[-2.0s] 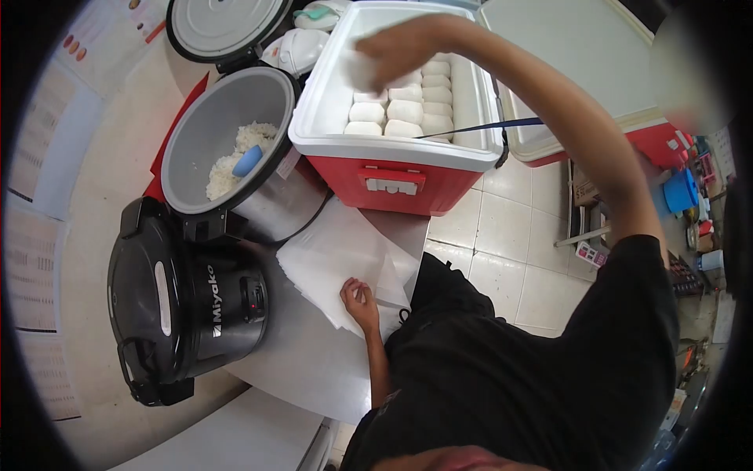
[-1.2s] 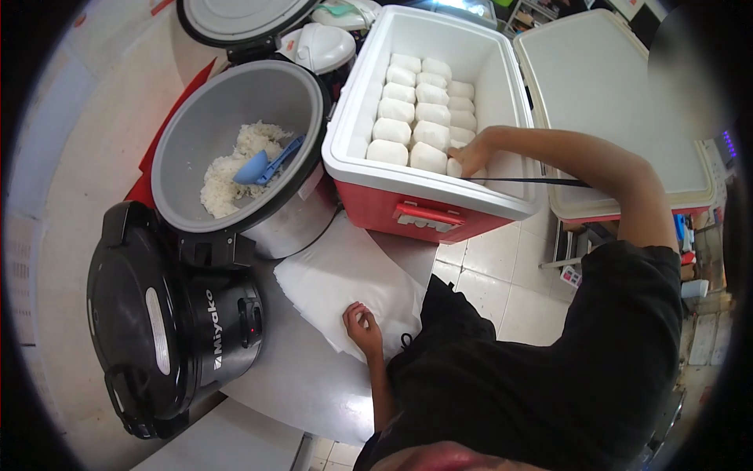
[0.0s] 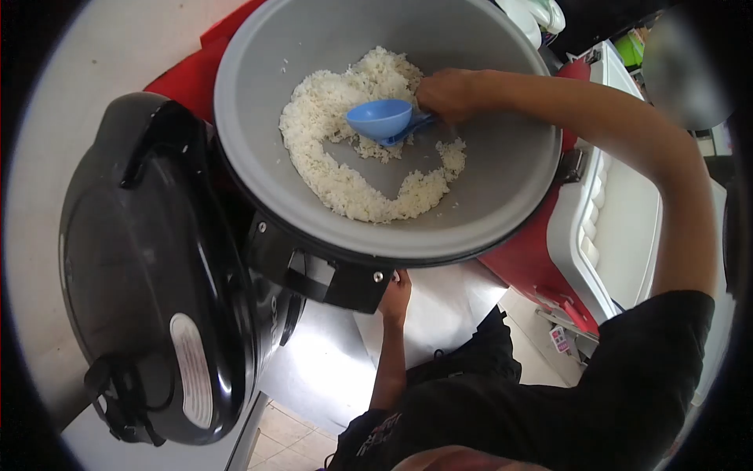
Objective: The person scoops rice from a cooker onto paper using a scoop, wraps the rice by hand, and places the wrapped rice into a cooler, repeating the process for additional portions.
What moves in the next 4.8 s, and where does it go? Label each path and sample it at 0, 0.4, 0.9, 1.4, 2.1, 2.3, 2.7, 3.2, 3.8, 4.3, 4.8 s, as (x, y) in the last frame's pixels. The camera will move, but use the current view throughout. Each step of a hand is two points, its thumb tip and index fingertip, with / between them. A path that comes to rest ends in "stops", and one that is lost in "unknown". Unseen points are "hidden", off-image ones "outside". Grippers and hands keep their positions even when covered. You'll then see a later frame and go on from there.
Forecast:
blue plastic rice scoop: (388, 121) (383, 124) (392, 96) (381, 183) (378, 180) (382, 190) (381, 129) (365, 187) (420, 104) (598, 416) (453, 321)
scooped portion of white rice: hidden hidden hidden hidden hidden (375, 211) (380, 172) (362, 212) (367, 116) hidden (442, 319)
left hand: (396, 262)/(393, 262) (400, 265)/(395, 264) (394, 260)/(389, 263) (394, 260)/(391, 266) (399, 260)/(391, 259) (401, 255)/(389, 252) (402, 257)/(389, 252) (401, 261)/(389, 254) (396, 260)/(392, 261) (430, 314)/(426, 299) (421, 357)/(418, 344)
right hand: (447, 113)/(445, 108) (431, 134)/(433, 123) (440, 110)/(435, 99) (425, 155)/(403, 153) (435, 172)/(420, 166) (442, 178)/(418, 171) (436, 111)/(405, 95) (437, 176)/(413, 158) (504, 130)/(474, 135) (533, 308)/(486, 362) (472, 342)/(465, 325)

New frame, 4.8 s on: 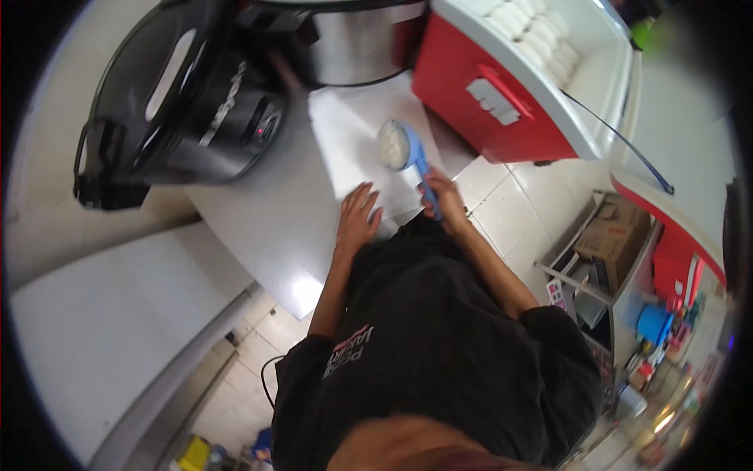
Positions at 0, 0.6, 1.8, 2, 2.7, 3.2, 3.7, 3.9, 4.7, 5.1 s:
blue plastic rice scoop: (406, 151) (383, 154) hidden hidden hidden hidden hidden hidden hidden hidden
white paper rice wrapper: (374, 147) (374, 147) (379, 147) (380, 149) (383, 160) (380, 159) (389, 174) stops
left hand: (379, 206)/(376, 189) (377, 204)/(375, 194) (367, 173)/(362, 172) (372, 189)/(370, 178) (348, 175)/(344, 174) (401, 186)/(401, 163) (358, 163)/(366, 147) (355, 180)/(363, 174) (368, 170)/(363, 156) (366, 175)/(362, 171)
right hand: (426, 174)/(420, 162) (411, 169)/(402, 148) (416, 174)/(415, 164) (425, 166)/(422, 160) (420, 158)/(424, 155) (388, 134)/(385, 113) (413, 164)/(409, 162) (418, 171)/(414, 169) (407, 162)/(408, 146) (409, 168)/(408, 162)

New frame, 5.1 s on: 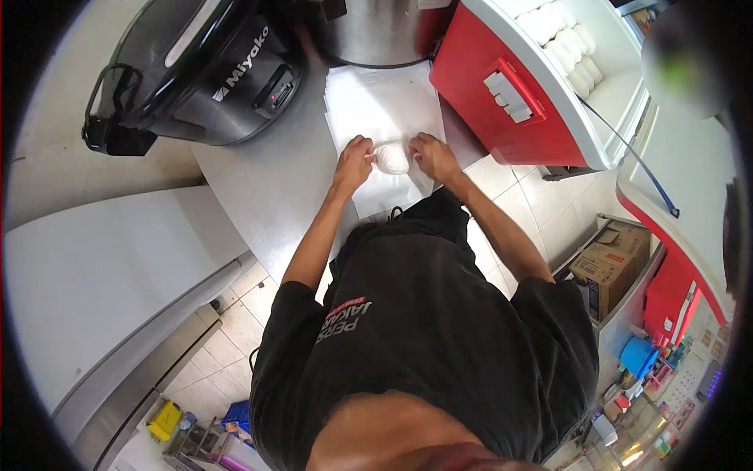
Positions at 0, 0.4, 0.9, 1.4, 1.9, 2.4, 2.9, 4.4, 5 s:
white paper rice wrapper: (392, 158) (393, 158) (405, 147) (402, 153) (606, 29) (576, 94) (573, 93) hidden hidden
white paper rice wrapper: hidden hidden (398, 122) (398, 122) (398, 122) (389, 114) (387, 114) (381, 108) (381, 108)
scooped portion of white rice: hidden hidden hidden hidden hidden hidden hidden (398, 36) outside
left hand: (372, 155)/(368, 151) (374, 153)/(373, 145) (391, 161)/(385, 151) (388, 160)/(386, 152) (394, 151)/(389, 142) (409, 166)/(404, 146) (422, 160)/(414, 128) (392, 100)/(379, 94) (383, 90)/(370, 76)
right hand: (415, 155)/(415, 149) (413, 188)/(419, 156) (390, 157)/(412, 134) (393, 170)/(394, 155) (547, 54)/(571, 5) (570, 104)/(573, 93) (570, 44)/(563, 44) (415, 1)/(409, 3) outside

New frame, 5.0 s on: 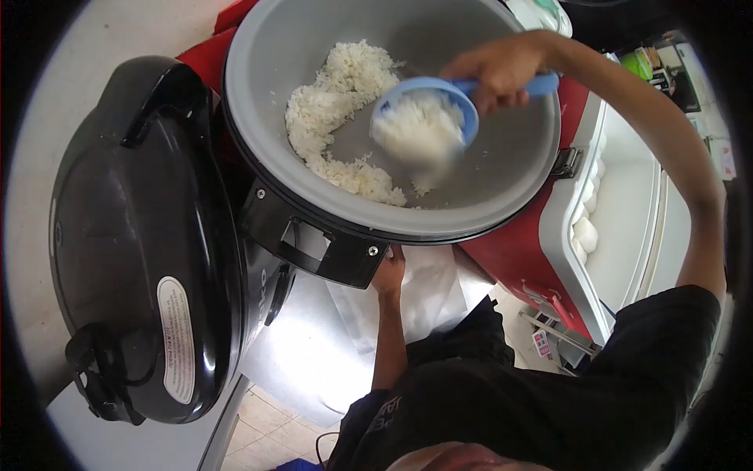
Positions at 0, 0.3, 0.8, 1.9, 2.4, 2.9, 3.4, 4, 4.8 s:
blue plastic rice scoop: (438, 111) (441, 80) (416, 180) (527, 375) (425, 326) (428, 358) hidden hidden hidden
white paper rice wrapper: (406, 294) (406, 294) (406, 294) (413, 312) (410, 323) (409, 328) (419, 340) (421, 347) (408, 332)
scooped portion of white rice: (418, 132) (452, 134) (419, 204) (508, 356) (428, 331) (403, 322) (403, 322) (403, 322) hidden
left hand: (392, 238)/(376, 224) (401, 247)/(385, 233) (403, 245)/(385, 234) (424, 312)/(419, 295) (427, 341)/(429, 327) (399, 351)/(407, 338) (402, 350)/(416, 335) (387, 344)/(393, 332) (368, 325)/(364, 319)
right hand: (485, 114)/(462, 108) (460, 76)/(442, 64) (461, 168)/(440, 161) (524, 340)/(494, 368) (438, 313)/(436, 293) (446, 337)/(455, 320) (496, 284)/(480, 250) (441, 328)/(439, 316) (431, 298)/(434, 286)

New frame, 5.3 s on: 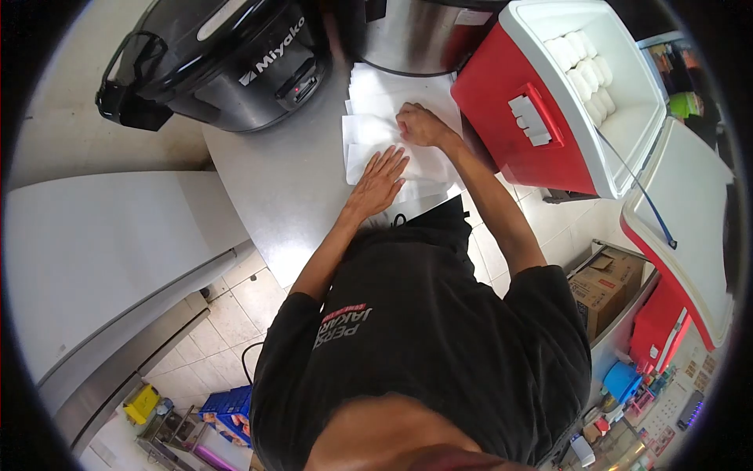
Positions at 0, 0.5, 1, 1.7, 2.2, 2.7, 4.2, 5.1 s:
left hand: (403, 177)/(407, 155) (399, 181)/(402, 157) (378, 157)/(392, 134) (359, 179)/(369, 171) (367, 161)/(371, 149) (370, 167)/(367, 161) (394, 165)/(391, 152) (403, 168)/(402, 162)
right hand: (401, 138)/(401, 122) (402, 136)/(406, 120) (417, 160)/(410, 155) (425, 177)/(419, 170) (414, 158)/(416, 145) (415, 172)/(412, 162) (401, 174)/(401, 156) (587, 101)/(591, 88)

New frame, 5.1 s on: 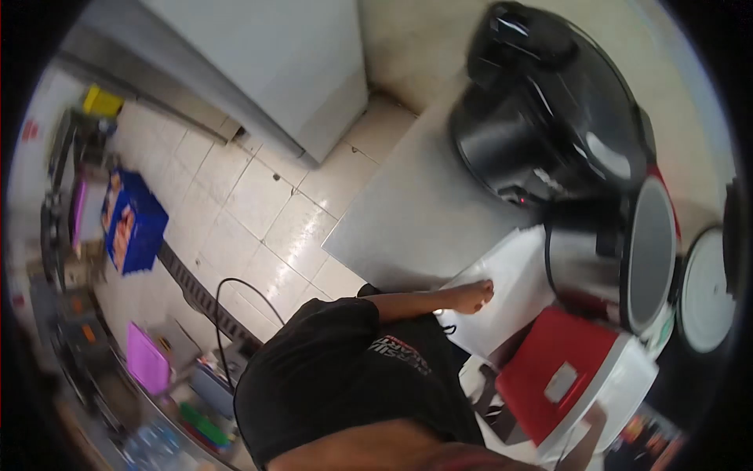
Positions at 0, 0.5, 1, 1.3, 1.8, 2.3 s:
left hand: (477, 303)/(482, 300) (475, 310)/(492, 295) (496, 304)/(504, 289) (505, 295)/(511, 288) (536, 264)/(539, 256) (529, 262)/(529, 261)
right hand: (582, 397)/(591, 393) (571, 412)/(576, 410) (560, 416)/(561, 406) (562, 410)/(561, 406) (627, 250)/(623, 240) (637, 281)/(638, 274)

